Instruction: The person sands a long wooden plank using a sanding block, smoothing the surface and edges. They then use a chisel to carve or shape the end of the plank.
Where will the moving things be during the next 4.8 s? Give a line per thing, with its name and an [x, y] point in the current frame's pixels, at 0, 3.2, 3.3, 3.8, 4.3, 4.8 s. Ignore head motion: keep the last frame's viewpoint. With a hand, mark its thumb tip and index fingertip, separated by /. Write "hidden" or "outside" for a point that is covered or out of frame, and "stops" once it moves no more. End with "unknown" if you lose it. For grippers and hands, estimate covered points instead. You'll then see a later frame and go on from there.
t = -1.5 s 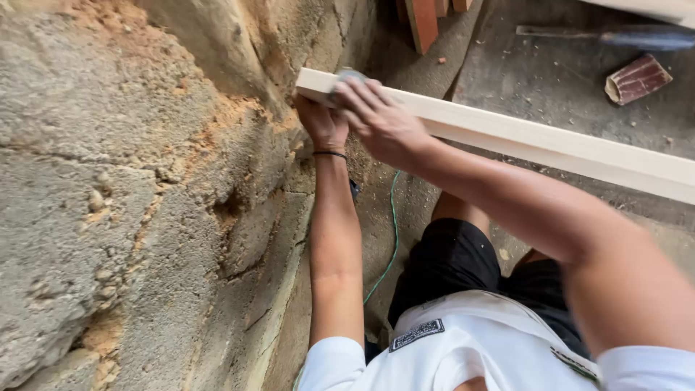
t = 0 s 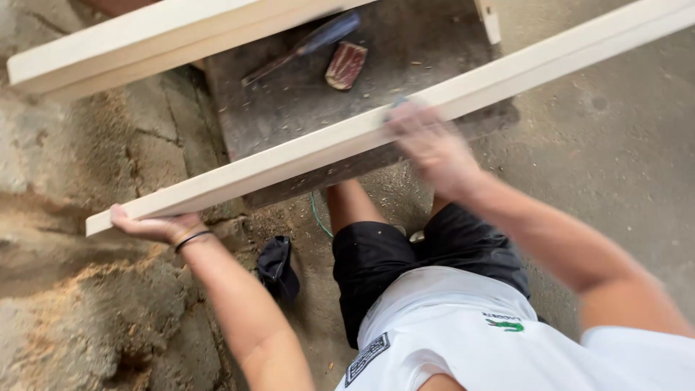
long pale curved wooden plank: [434, 105] hidden [404, 128] [413, 120] [414, 116] [429, 106]
small grey sanding block: [400, 114] hidden [631, 7] [567, 46] [480, 87] [329, 138]
right hand: [427, 149]/[386, 128] outside [639, 33]/[631, 17] [578, 78]/[556, 55] [509, 104]/[466, 91] [370, 149]/[328, 140]

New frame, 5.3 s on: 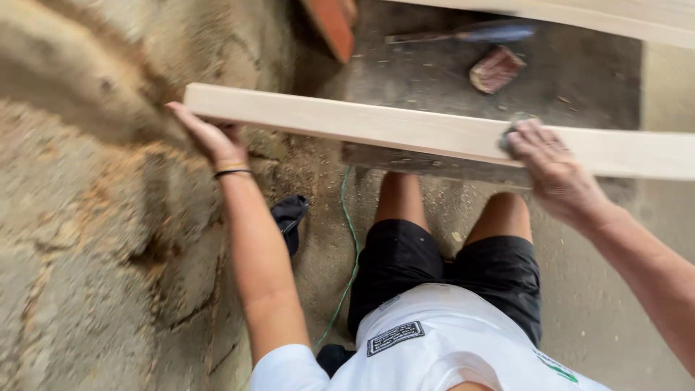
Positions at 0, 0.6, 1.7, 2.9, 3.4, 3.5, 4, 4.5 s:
long pale curved wooden plank: [586, 152] [503, 146] [569, 152] [524, 155] [543, 162] [559, 161] [563, 138] [546, 84]
long pale curved wooden plank: outside outside outside outside outside outside outside [523, 6]
small grey sanding block: [519, 136] [220, 121] [370, 121] outside outside outside outside outside
left hand: [172, 107]/[200, 98] [176, 119]/[197, 94] [193, 113]/[225, 104] [272, 98]/[239, 123] [440, 111]/[442, 102] [512, 158]/[486, 114] [511, 133]/[489, 81] [492, 86]/[453, 31]
right hand: [541, 160]/[507, 139] [258, 135]/[213, 130] [390, 143]/[361, 129] outside [681, 183]/[688, 157] outside outside [647, 38]/outside

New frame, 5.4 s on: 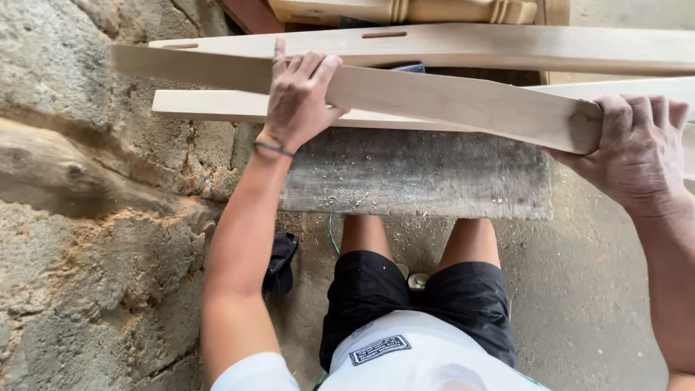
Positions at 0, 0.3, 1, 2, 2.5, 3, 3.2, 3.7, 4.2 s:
long pale curved wooden plank: [478, 105] [463, 166] [462, 176] [459, 178] [450, 179] [444, 173] [449, 178] [466, 180] [455, 179]
small grey sanding block: [589, 123] [569, 170] [549, 186] [621, 184] [694, 195] [473, 186] [565, 194] [387, 176] hidden
left hand: [355, 108]/[340, 60] [354, 185]/[336, 137] [354, 196]/[329, 162] [378, 201]/[348, 163] [378, 202]/[348, 164] [377, 199]/[344, 164] [350, 201]/[322, 165] [310, 197]/[275, 164] [158, 167]/[130, 162]
right hand: [546, 152]/[606, 105] [541, 207]/[571, 157] [553, 207]/[534, 185] [630, 206]/[621, 177] outside [477, 209]/[478, 181] [560, 218]/[556, 186] [403, 186]/[384, 177] unknown

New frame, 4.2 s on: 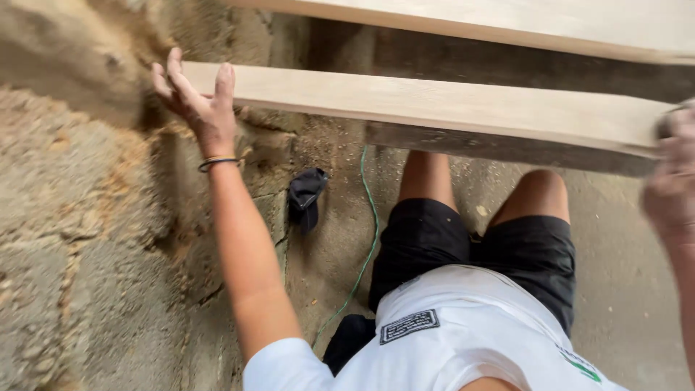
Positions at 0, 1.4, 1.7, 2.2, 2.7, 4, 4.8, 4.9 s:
long pale curved wooden plank: [624, 122] [454, 126] [471, 123] [549, 121] [617, 123] [655, 133] outside outside
small grey sanding block: hidden [306, 110] [187, 75] [476, 100] [510, 111] hidden hidden hidden
left hand: [227, 69]/[188, 58] [124, 119]/[165, 69] [128, 109]/[171, 62] [175, 74]/[188, 66] [179, 67]/[189, 62] outside outside outside

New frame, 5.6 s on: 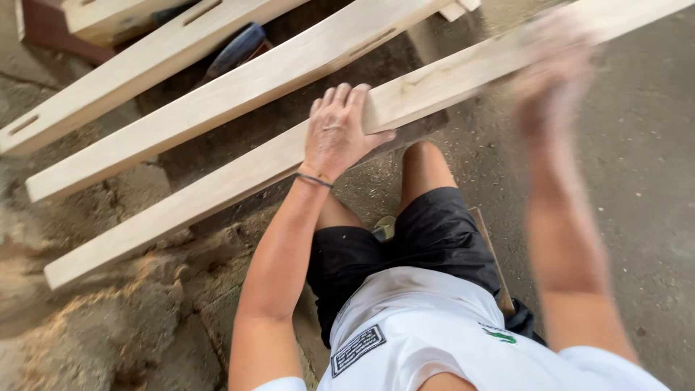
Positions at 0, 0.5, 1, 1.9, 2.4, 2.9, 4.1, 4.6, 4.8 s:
long pale curved wooden plank: [337, 128] [355, 122] [363, 115] [343, 100] [340, 119] [338, 121] [346, 123] [342, 124] [340, 123]
small grey sanding block: [543, 33] [598, 5] outside [454, 30] hidden hidden outside [344, 118] outside
left hand: [396, 138]/[362, 92] [401, 136]/[370, 91] [395, 132]/[374, 81] [368, 118]/[333, 101] [366, 131]/[327, 121] [367, 132]/[329, 117] [303, 167]/[263, 166] [281, 188]/[238, 179] [282, 184]/[241, 180]
right hand: [561, 51]/[540, 28] outside outside [459, 70]/[453, 44] outside unknown

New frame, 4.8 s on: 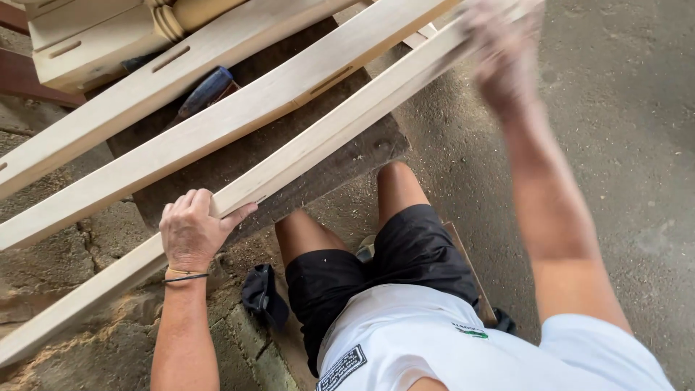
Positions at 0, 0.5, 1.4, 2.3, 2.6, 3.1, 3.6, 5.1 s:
long pale curved wooden plank: [307, 147] [309, 131] [313, 124] [297, 151] [294, 159] [291, 157] [204, 222] [157, 252]
small grey sanding block: [478, 20] [441, 43] [391, 65] [431, 41] [335, 114] [362, 93] [125, 262] [75, 312]
left hand: [253, 208]/[212, 207] [320, 153]/[282, 140] [316, 146]/[280, 131] [272, 194]/[239, 193] [190, 252]/[153, 257] [109, 297]/[73, 290] outside/[31, 307] [6, 366]/[15, 315]
right hand: [469, 38]/[452, 26] [430, 51]/[421, 46] [401, 73]/[388, 46] [440, 62]/[418, 52] [354, 127]/[327, 116] [374, 107]/[350, 106] [149, 267]/[114, 271] [99, 323]/[73, 327]

